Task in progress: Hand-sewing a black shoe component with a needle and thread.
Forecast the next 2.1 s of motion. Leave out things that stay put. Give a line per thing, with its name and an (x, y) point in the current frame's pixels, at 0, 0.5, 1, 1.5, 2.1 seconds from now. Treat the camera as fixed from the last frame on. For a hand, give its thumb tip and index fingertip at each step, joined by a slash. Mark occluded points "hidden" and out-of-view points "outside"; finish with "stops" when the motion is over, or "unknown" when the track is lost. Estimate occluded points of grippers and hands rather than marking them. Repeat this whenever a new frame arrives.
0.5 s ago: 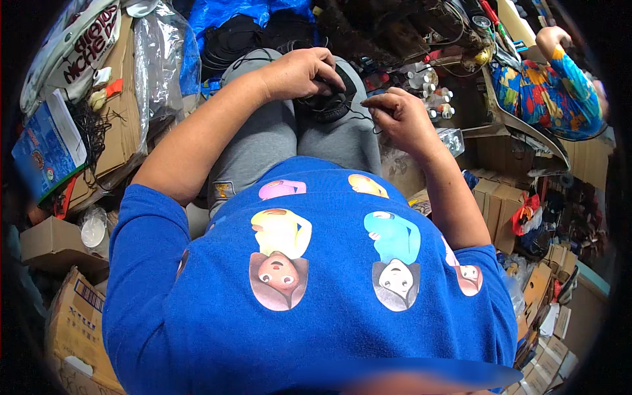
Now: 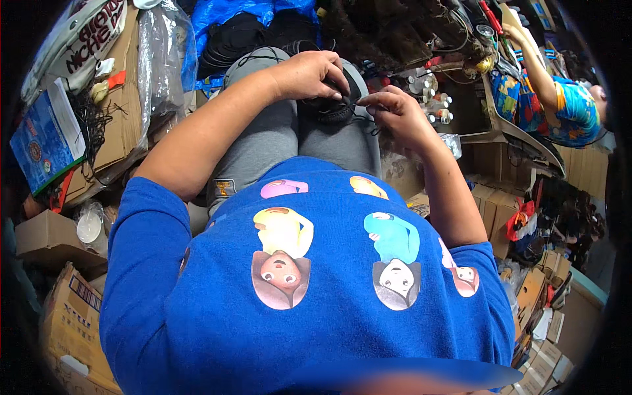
needle with black thread: (354, 105) (349, 103) (337, 103) (323, 97) (329, 100)
left hand: (333, 98)/(346, 92) (335, 100)/(345, 92) (290, 92)/(320, 81) (298, 97)/(308, 91) (305, 98)/(322, 93)
right hand: (371, 112)/(364, 104) (360, 110)/(354, 103) (357, 127)/(346, 110) (356, 127)/(344, 108) (356, 111)/(343, 105)

